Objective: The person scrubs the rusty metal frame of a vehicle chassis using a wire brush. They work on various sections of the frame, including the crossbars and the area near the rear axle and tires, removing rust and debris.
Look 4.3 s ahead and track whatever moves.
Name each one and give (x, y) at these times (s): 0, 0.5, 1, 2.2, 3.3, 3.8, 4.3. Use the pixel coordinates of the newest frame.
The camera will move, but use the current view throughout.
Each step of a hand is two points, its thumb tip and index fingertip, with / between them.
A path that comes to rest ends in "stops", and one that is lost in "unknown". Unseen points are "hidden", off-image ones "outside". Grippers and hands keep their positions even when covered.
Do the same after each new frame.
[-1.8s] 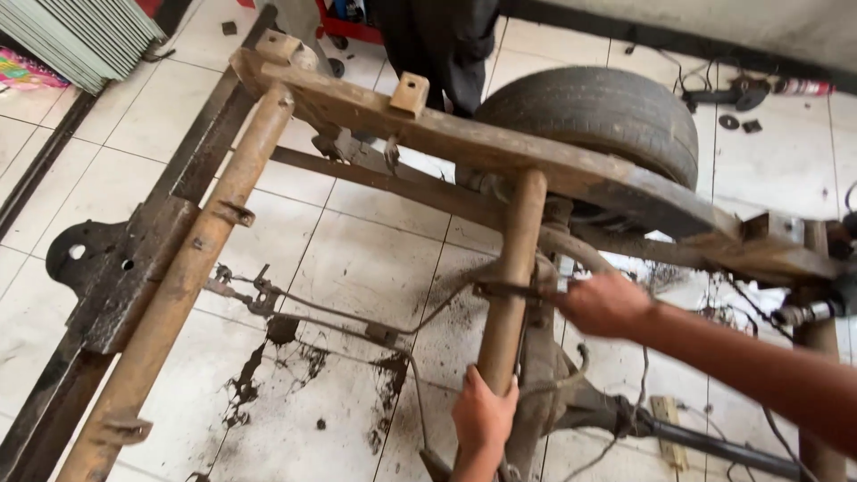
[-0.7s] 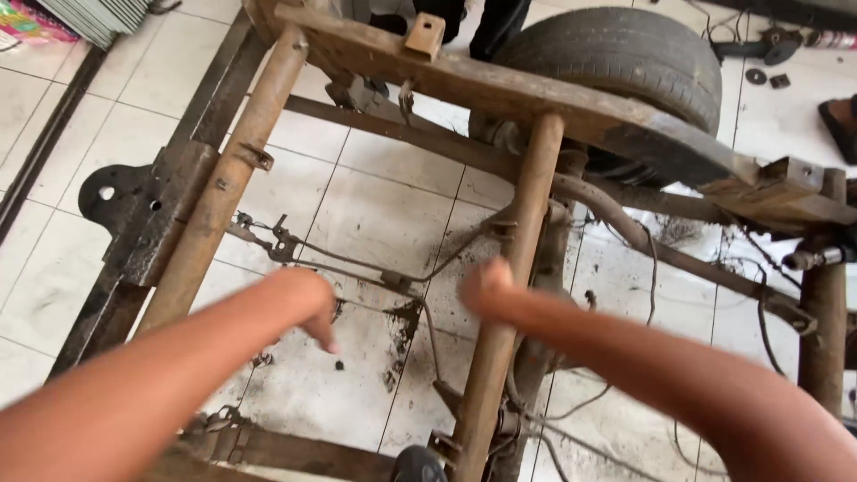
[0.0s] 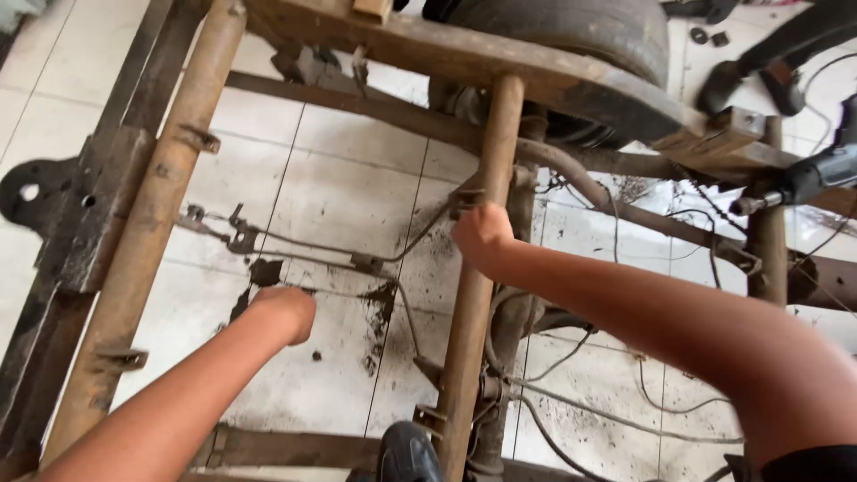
dark wire brush: hidden (449, 264) (467, 351) (447, 375) (494, 262) (493, 255) (478, 283)
left hand: (289, 339)/(288, 333) (281, 340)/(311, 303) (275, 344)/(303, 310) (318, 351)/(331, 327) unknown
right hand: (481, 272)/(487, 262) (475, 315)/(477, 297) (502, 347)/(493, 337) (504, 340)/(479, 333) (515, 293)/(510, 267) (514, 285)/(510, 263) (509, 302)/(495, 279)

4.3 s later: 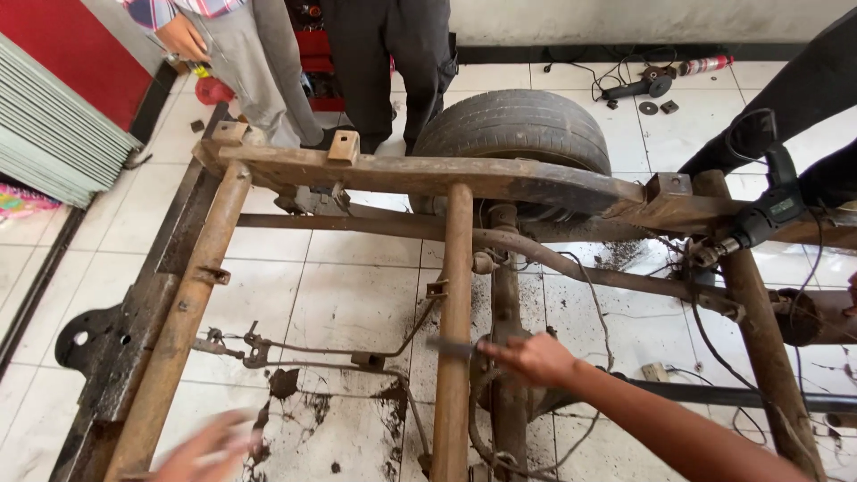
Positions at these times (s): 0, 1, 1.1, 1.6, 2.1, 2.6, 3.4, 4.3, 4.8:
dark wire brush: (458, 347) (444, 274) (443, 268) (438, 277) (434, 286) (461, 195) (463, 192) (477, 250) (468, 260)
left hand: (305, 430)/(301, 410) (482, 375)/(447, 343) (481, 374)/(447, 341) (482, 374)/(447, 340) (481, 374)/(444, 338) (480, 373)/(442, 338) (481, 376)/(442, 340) (473, 370)/(437, 334) (473, 366)/(434, 335)
right hand: (490, 360)/(472, 340) (471, 257)/(465, 242) (469, 262)/(467, 248) (468, 219)/(469, 216) (457, 230)/(459, 219) (478, 225)/(482, 225) (490, 234)/(473, 218) (506, 264)/(493, 242) (483, 297)/(481, 277)

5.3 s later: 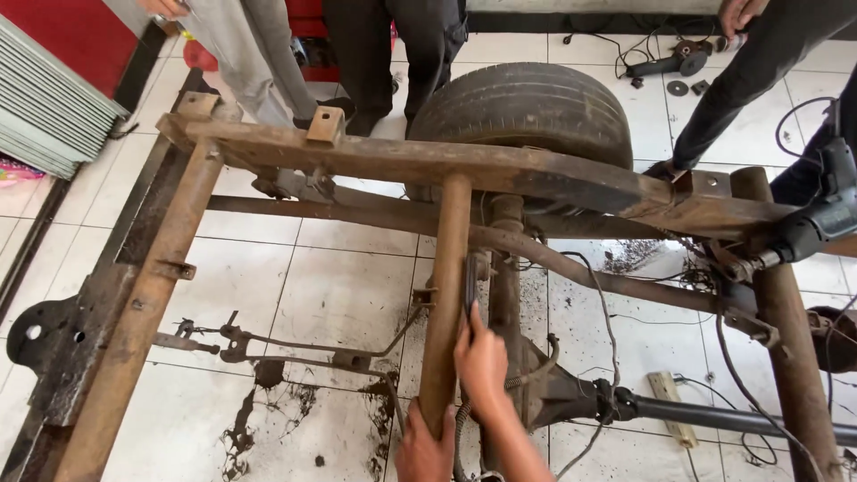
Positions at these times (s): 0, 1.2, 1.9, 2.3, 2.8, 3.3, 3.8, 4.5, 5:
dark wire brush: (471, 285) (468, 284) (471, 264) (476, 243) (475, 252) (444, 288) (526, 228) (476, 253) (463, 252)
right hand: (465, 316)/(473, 294) (463, 317)/(470, 302) (474, 309)/(477, 285) (476, 269)/(481, 262) (474, 286)/(478, 275) (465, 335)/(455, 307) (528, 265)/(528, 271) (491, 298)/(490, 283) (469, 280)/(472, 259)

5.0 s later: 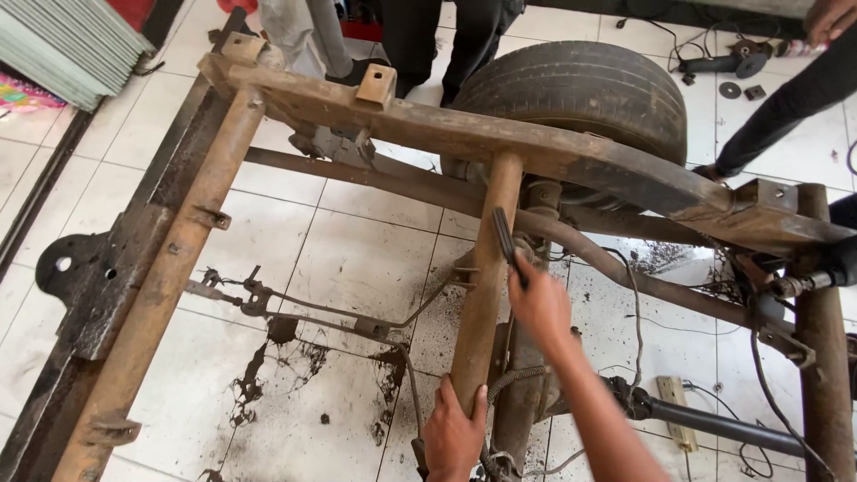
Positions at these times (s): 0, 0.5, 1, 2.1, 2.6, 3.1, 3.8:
dark wire brush: (506, 241) (474, 287) (440, 334) (478, 266) (452, 257) (480, 292) (480, 462)
left hand: (479, 384)/(441, 373) (480, 382)/(443, 372) (483, 381)/(445, 374) outside outside outside outside
right hand: (511, 270)/(514, 249) (483, 232)/(487, 226) (481, 334)/(488, 324) (498, 264)/(497, 260) (483, 257)/(497, 247) (502, 304)/(507, 292) outside/(496, 477)

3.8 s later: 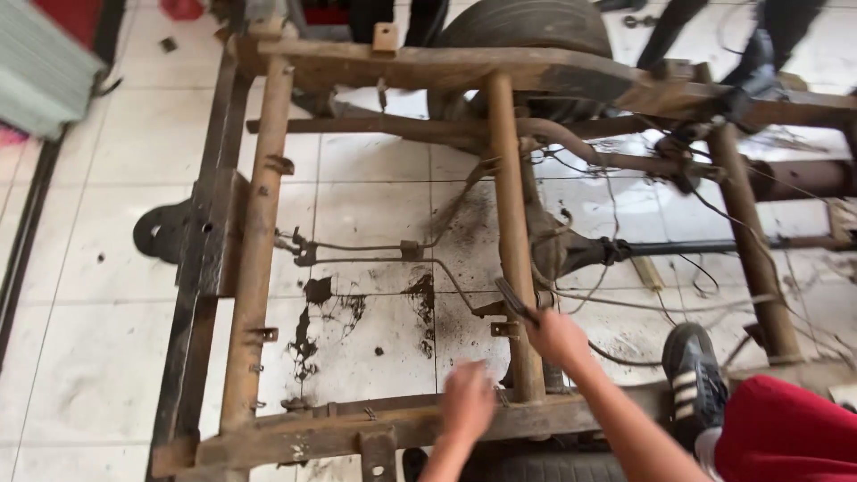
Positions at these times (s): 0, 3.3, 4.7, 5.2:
dark wire brush: (516, 301) (681, 425) (705, 439) (695, 428)
right hand: (528, 320)/(529, 310) (668, 431)/(681, 429) (705, 439)/(705, 438) (702, 443)/(693, 438)

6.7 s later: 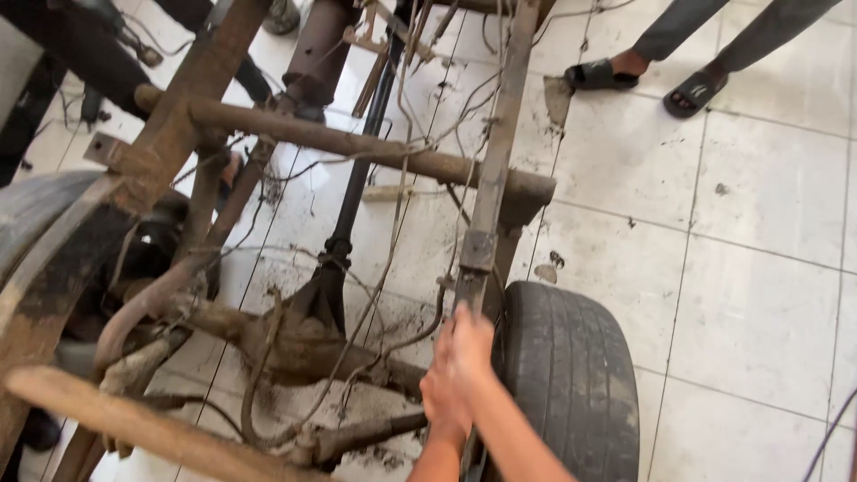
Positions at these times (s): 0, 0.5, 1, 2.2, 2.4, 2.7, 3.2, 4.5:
dark wire brush: (465, 297) (463, 292) (483, 307) (501, 302) (580, 344) (484, 230) (487, 222) (486, 232)
left hand: (460, 360)/(444, 344) (460, 346)/(443, 323) (470, 348)/(441, 318) (477, 351)/(441, 329) (474, 355)/(438, 333) (470, 359)/(435, 336) (470, 350)/(434, 329) (473, 366)/(443, 345)
right hand: (459, 298)/(454, 312) (459, 310)/(454, 320) (478, 343)/(480, 326) (507, 307)/(503, 320) (597, 342)/(588, 338) (520, 235)/(510, 232) (523, 225)/(508, 218) (530, 238)/(505, 217)

